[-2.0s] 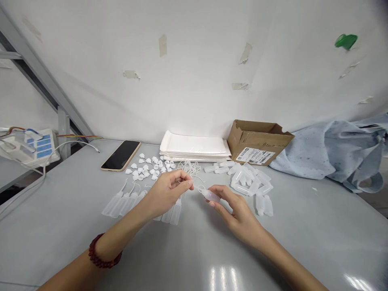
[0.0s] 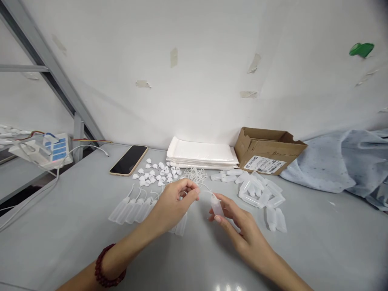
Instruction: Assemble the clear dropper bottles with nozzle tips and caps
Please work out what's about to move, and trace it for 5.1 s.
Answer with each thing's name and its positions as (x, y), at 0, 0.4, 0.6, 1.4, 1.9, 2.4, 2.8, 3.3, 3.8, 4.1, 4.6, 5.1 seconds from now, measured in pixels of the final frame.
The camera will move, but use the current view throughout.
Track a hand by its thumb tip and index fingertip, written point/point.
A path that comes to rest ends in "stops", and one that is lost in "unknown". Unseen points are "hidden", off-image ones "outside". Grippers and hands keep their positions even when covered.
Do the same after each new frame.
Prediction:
clear dropper bottle: (217, 207) (217, 210) (216, 211) (217, 213) (211, 219) (192, 223) (191, 223) stops
white cap with curved nozzle: (211, 193) (214, 193) (214, 194) (218, 195) (211, 203) (196, 206) (194, 205) (194, 206) hidden hidden hidden hidden
left hand: (199, 189)/(198, 196) (201, 195)/(203, 195) (208, 213)/(215, 198) (215, 221)/(221, 208) (210, 224)/(213, 212) (189, 230)/(193, 220) (191, 231)/(190, 219) (192, 232)/(192, 216) (192, 230)/(190, 219) (192, 234)/(191, 219) (191, 240)/(195, 212) (190, 236)/(193, 217)
right hand: (218, 216)/(211, 195) (218, 211)/(210, 200) (217, 213)/(210, 200) (217, 212)/(213, 204) (210, 217)/(206, 211) (203, 231)/(195, 211) (201, 237)/(192, 214) (200, 237)/(192, 214) (199, 238)/(191, 213) (198, 239)/(192, 214) (198, 238)/(192, 215) (196, 236)/(192, 221)

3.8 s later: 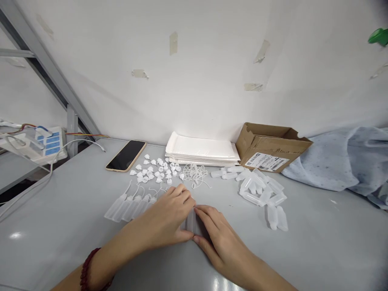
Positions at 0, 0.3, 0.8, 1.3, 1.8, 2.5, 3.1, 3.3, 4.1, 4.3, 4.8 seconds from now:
left hand: (192, 229)/(190, 218) (192, 232)/(190, 217) (191, 238)/(194, 211) (190, 234)/(193, 215) (184, 231)/(192, 218) (175, 182)/(177, 184) (182, 183)/(186, 187) (191, 192)/(197, 195) (204, 199)/(198, 194) (201, 192)/(201, 186) (192, 184)/(197, 180)
right hand: (199, 236)/(191, 211) (198, 238)/(192, 212) (198, 237)/(192, 213) (195, 235)/(192, 220) (197, 235)/(192, 225) (197, 236)/(193, 229) (197, 237)/(193, 234) (198, 236)/(194, 232) (237, 187)/(242, 180) (246, 183)/(247, 179) (256, 184)/(246, 182)

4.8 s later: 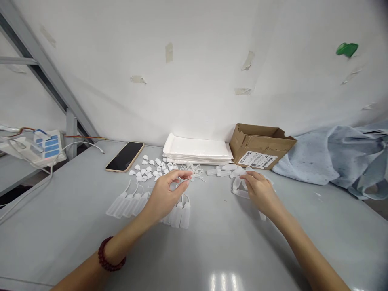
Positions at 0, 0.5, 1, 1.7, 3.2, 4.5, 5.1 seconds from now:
clear dropper bottle: (244, 183) (240, 184) (209, 207) (211, 202) (213, 209) (208, 212) (203, 217)
white cap with curved nozzle: (191, 177) (197, 180) (205, 195) (205, 195) (212, 192) (212, 196) (204, 202)
left hand: (189, 180)/(193, 176) (194, 185)/(194, 183) (203, 199)/(205, 200) (201, 201)/(204, 204) (212, 216)/(213, 195) (210, 222)/(213, 198) (208, 231)/(206, 207)
right hand: (248, 180)/(239, 179) (240, 182)/(231, 175) (206, 212)/(204, 210) (211, 210)/(208, 191) (214, 198)/(203, 195) (214, 198)/(205, 200) (207, 206)/(201, 214)

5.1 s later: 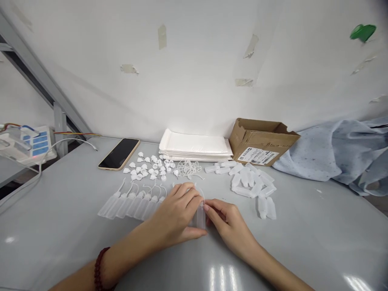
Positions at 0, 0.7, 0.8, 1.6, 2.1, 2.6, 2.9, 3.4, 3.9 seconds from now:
clear dropper bottle: (201, 217) (191, 218) (190, 218) (187, 217) (187, 217) (188, 215) (189, 214) (191, 218) (191, 218)
white cap with curved nozzle: (202, 200) (195, 205) hidden hidden hidden hidden (194, 201) stops
left hand: (206, 231)/(204, 206) (194, 233)/(194, 213) (193, 233)/(194, 213) (194, 235)/(192, 211) (194, 234)/(192, 209) (195, 235)/(192, 210) (197, 240)/(191, 210) (176, 181)/(186, 181) (185, 178)/(196, 177)
right hand: (205, 206)/(199, 214) (202, 217)/(196, 214) (203, 217)/(197, 211) (198, 220)/(192, 211) (199, 219)/(193, 211) (199, 219)/(193, 211) (202, 215)/(197, 205) (232, 186)/(229, 181) (246, 194)/(238, 186)

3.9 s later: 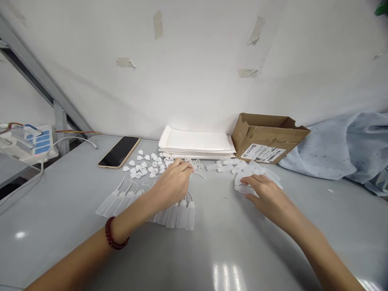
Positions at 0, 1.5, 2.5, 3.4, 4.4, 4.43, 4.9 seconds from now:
clear dropper bottle: (246, 189) (212, 204) (210, 206) (213, 210) (202, 220) stops
white cap with curved nozzle: hidden (202, 199) (205, 197) (212, 192) (205, 202) stops
left hand: (184, 176)/(196, 175) (204, 197)/(204, 202) (207, 204)/(207, 203) (207, 211)/(215, 196) (201, 228)/(205, 211) (201, 228)/(204, 212) (201, 229)/(202, 214)
right hand: (250, 193)/(241, 185) (215, 210)/(206, 196) (213, 211)/(206, 200) (212, 204)/(212, 196) (207, 209)/(209, 207) (207, 210)/(208, 208) (207, 214)/(205, 211)

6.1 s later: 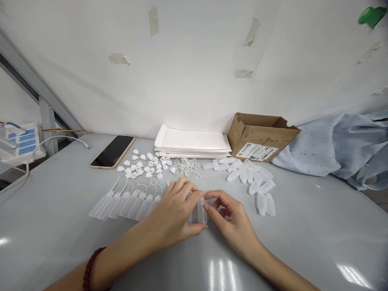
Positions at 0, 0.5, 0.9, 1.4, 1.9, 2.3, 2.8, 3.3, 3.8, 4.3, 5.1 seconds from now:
clear dropper bottle: (202, 213) (197, 217) stops
white cap with curved nozzle: (203, 196) (200, 200) (198, 199) (196, 199) stops
clear dropper bottle: hidden hidden hidden hidden hidden (233, 176) (235, 179) (235, 180) (235, 181) (230, 181) (228, 186)
left hand: (202, 222)/(204, 201) (198, 227)/(199, 211) (195, 224)/(197, 211) (193, 224)/(196, 208) (193, 228)/(197, 208) (191, 193)/(190, 185) (169, 182)/(184, 170) (175, 179)/(187, 172) (171, 171)/(182, 160) (177, 170)/(185, 163) (186, 174)/(189, 165)
right hand: (206, 203)/(203, 201) (203, 210)/(200, 207) (202, 215)/(197, 208) (202, 216)/(196, 207) (202, 216)/(197, 207) (207, 205)/(204, 198) (236, 180)/(229, 173) (241, 181)/(226, 176) (248, 185)/(228, 179) (232, 181)/(223, 175) (226, 184)/(220, 177)

